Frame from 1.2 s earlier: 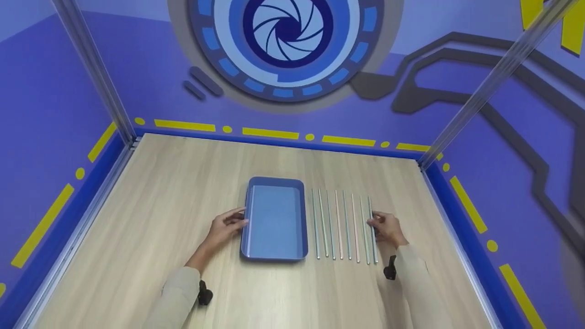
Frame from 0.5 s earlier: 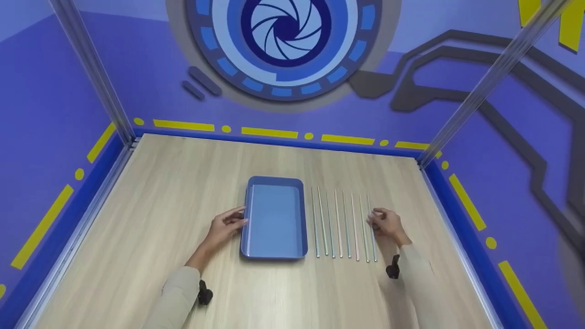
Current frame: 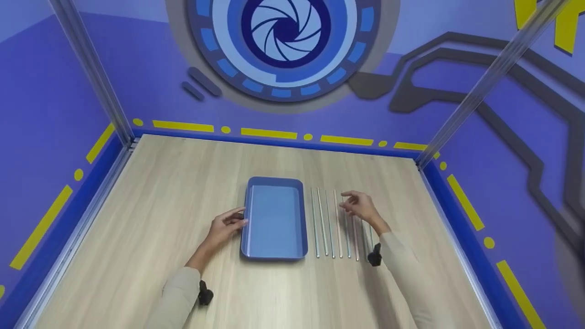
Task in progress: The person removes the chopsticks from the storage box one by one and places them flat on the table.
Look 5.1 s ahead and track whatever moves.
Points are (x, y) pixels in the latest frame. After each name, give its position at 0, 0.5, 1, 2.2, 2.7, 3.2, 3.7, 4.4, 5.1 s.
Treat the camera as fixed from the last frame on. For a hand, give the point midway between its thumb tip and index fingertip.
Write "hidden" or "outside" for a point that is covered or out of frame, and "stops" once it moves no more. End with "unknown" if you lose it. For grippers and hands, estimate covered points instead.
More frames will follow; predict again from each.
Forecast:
pale purple chopstick: (250, 220) (250, 220) (250, 220) (277, 223) (280, 220) (284, 214) (294, 213) (324, 215) (349, 222)
right hand: (344, 203) (296, 199) (262, 211) (276, 215) (277, 212) (282, 203) (295, 198) (324, 197) (350, 205)

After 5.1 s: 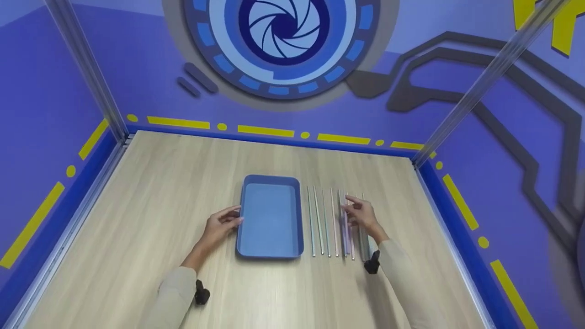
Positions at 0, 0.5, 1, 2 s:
pale purple chopstick: (346, 221) (362, 226) (376, 230) (377, 230)
right hand: (347, 204) (363, 210) (376, 215) (378, 217)

